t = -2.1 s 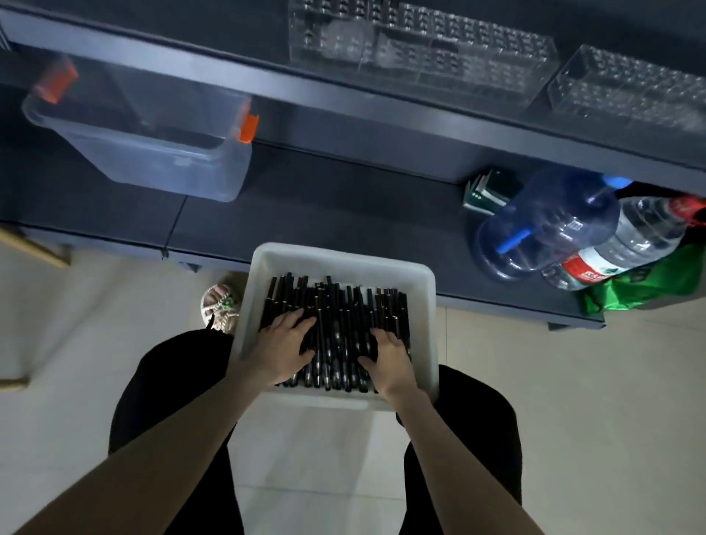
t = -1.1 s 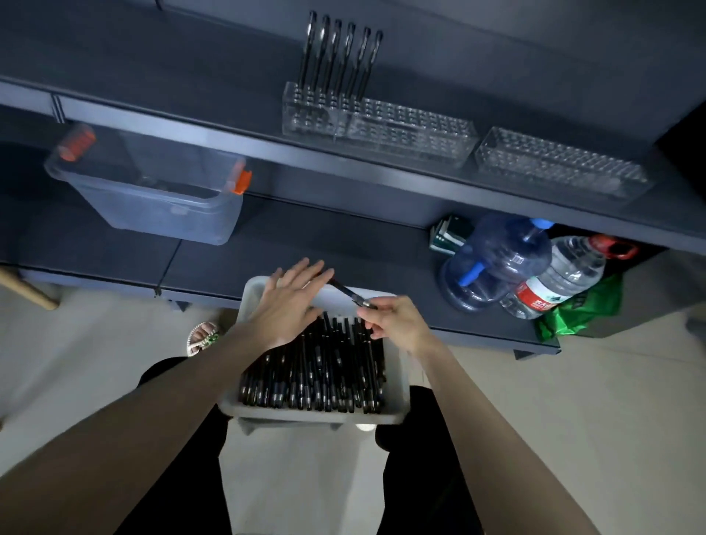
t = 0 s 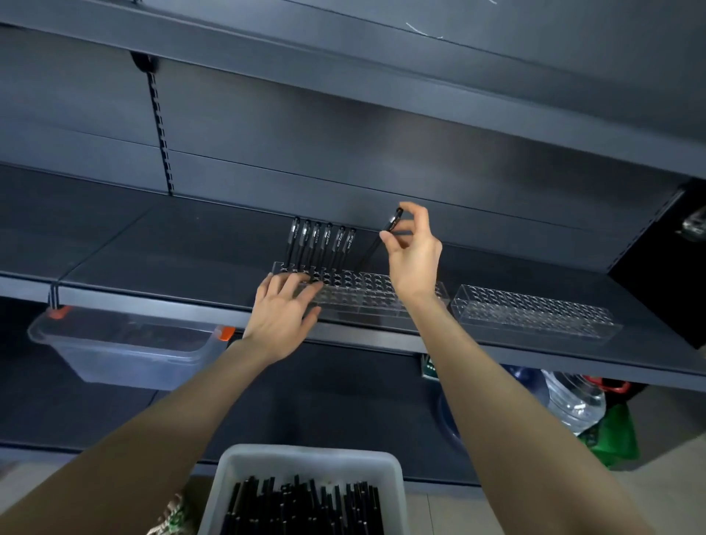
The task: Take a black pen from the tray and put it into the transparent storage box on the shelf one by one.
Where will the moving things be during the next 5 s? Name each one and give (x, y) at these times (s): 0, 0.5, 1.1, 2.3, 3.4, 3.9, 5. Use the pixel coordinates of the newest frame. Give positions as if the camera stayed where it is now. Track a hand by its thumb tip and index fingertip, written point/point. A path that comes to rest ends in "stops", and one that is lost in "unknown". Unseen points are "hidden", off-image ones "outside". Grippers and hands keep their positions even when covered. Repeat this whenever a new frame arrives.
black pen: (381, 238) (360, 247) (355, 253) hidden (356, 252) stops
black pen: hidden hidden hidden hidden (335, 472) (369, 328) (378, 242)
left hand: (317, 305)/(314, 288) (313, 304)/(315, 286) (311, 307)/(314, 289) outside/(281, 496) (296, 481)/(303, 456) (344, 364)/(336, 354) (322, 299)/(319, 283)
right hand: (386, 233)/(397, 205) (363, 246)/(368, 221) (363, 251)/(363, 227) outside/(337, 504) (357, 485)/(354, 466) (376, 316)/(389, 305) (384, 230)/(395, 216)

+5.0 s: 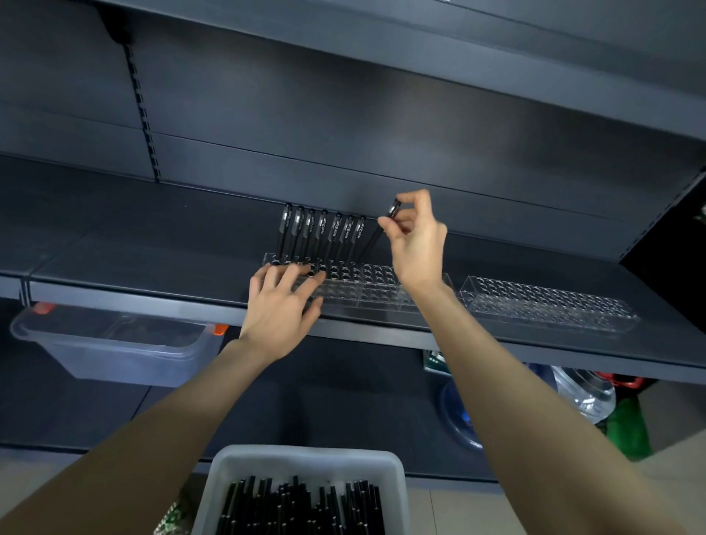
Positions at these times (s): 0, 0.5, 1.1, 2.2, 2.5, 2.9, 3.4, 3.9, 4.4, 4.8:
black pen: (378, 231) (367, 243) (365, 243) hidden hidden hidden (366, 245) stops
black pen: hidden hidden hidden hidden hidden (323, 523) (380, 367) (399, 231) (375, 245) (377, 247)
left hand: (317, 294)/(314, 275) (317, 295)/(314, 276) (318, 305)/(313, 279) outside outside outside/(297, 481) (342, 399)/(346, 385) (329, 307)/(329, 273) (329, 305)/(325, 283) (329, 311)/(324, 283)
right hand: (385, 218)/(397, 201) (374, 235)/(378, 211) (370, 252)/(376, 215) outside outside (341, 532)/(337, 521) (392, 359)/(406, 323) (409, 221)/(423, 195) (384, 242)/(386, 219) (384, 246)/(397, 208)

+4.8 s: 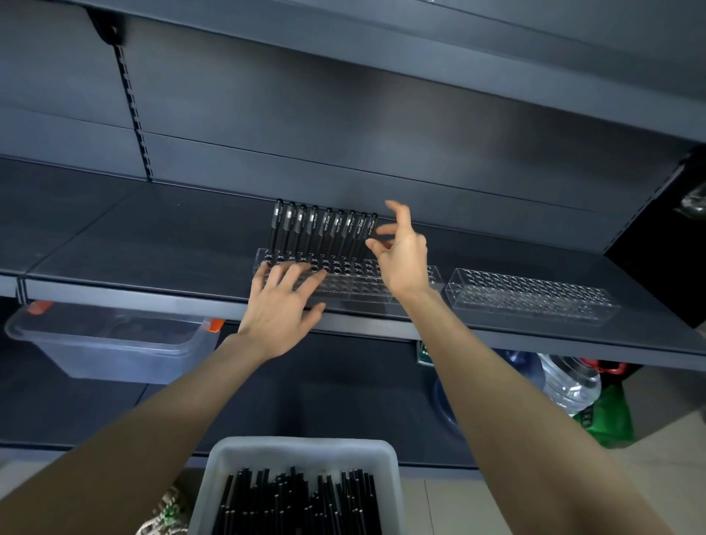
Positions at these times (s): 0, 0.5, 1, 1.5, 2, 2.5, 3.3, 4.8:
black pen: hidden hidden hidden outside (330, 484) (379, 347) (397, 226) (378, 242)
left hand: (321, 303)/(316, 277) (294, 435)/(293, 399) outside/(271, 525) outside/(271, 532) (300, 494)/(311, 451) (328, 373)/(332, 371) (334, 290)/(333, 265) (277, 474)/(280, 434)
right hand: (373, 240)/(385, 203) (357, 425)/(360, 400) outside outside (346, 508)/(333, 487) (392, 349)/(401, 321) (401, 216)/(415, 192) (346, 474)/(347, 442)

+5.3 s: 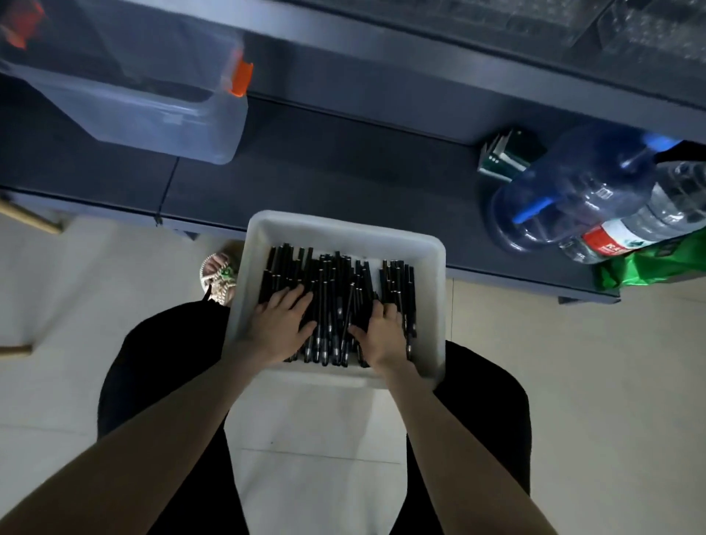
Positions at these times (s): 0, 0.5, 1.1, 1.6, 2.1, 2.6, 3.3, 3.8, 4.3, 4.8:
black pen: hidden (370, 290) (500, 69) outside outside outside outside stops
left hand: (315, 317)/(309, 286) (317, 303)/(315, 272) (419, 131)/(414, 151) outside outside outside (378, 112)/(383, 67) (321, 303)/(321, 269) (318, 323)/(314, 293) (349, 264)/(359, 241)
right hand: (353, 323)/(375, 301) (385, 309)/(375, 298) (525, 55)/outside outside outside outside (483, 75)/(505, 15) (364, 321)/(370, 293) (355, 326)/(364, 318) (390, 272)/(394, 260)

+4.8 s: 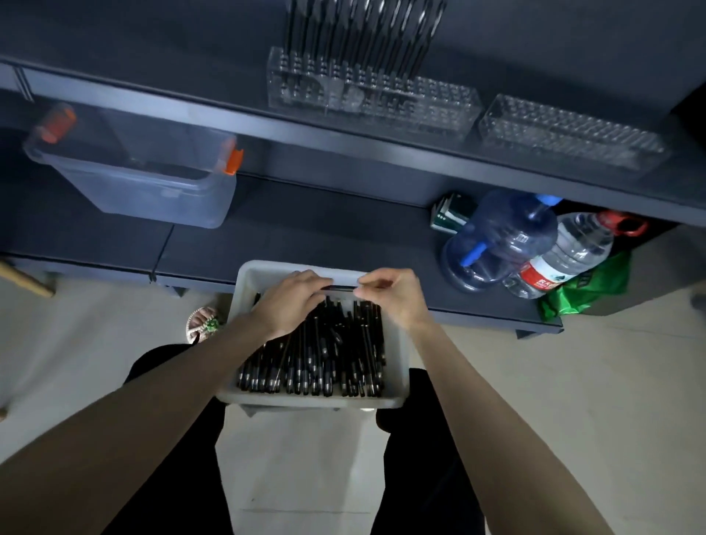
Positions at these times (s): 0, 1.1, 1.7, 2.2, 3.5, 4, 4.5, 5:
black pen: (344, 288) (478, 32) (438, 48) stops
black pen: hidden hidden hidden hidden hidden (344, 307) (419, 190) (479, 69)
left hand: (323, 292)/(330, 275) (392, 107)/(389, 69) (384, 112)/(377, 91) (377, 110)/(380, 68) (298, 351)/(295, 329) (315, 311)/(322, 279) (358, 207)/(359, 197) (422, 125)/(419, 120)
right hand: (354, 296)/(357, 287) (498, 15)/outside (447, 42)/(452, 4) (441, 71)/(472, 15) (336, 353)/(341, 340) (353, 323)/(347, 308) (437, 189)/(448, 166) (487, 53)/(528, 14)

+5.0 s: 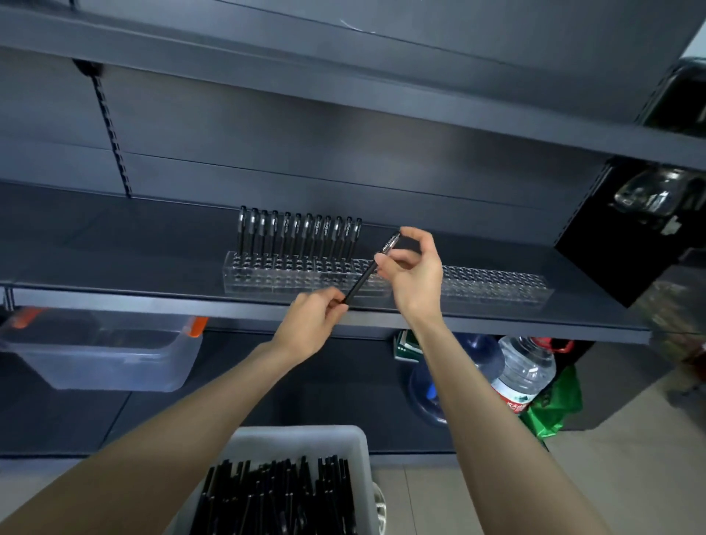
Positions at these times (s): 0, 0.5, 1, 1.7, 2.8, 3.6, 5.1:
black pen: (372, 268) (379, 228) (363, 242) stops
black pen: hidden hidden hidden hidden (302, 469) (387, 265) (373, 243)
left hand: (343, 302)/(342, 296) (318, 294)/(322, 274) (323, 286)/(321, 275) (296, 351)/(298, 323) (256, 510)/(257, 470) (355, 296)/(349, 269) (327, 300)/(324, 276)
right hand: (377, 255)/(397, 233) (390, 224)/(392, 197) (371, 244)/(368, 218) (348, 337)/(353, 311) (313, 499)/(317, 497) (400, 253)/(413, 226) (377, 249)/(386, 218)

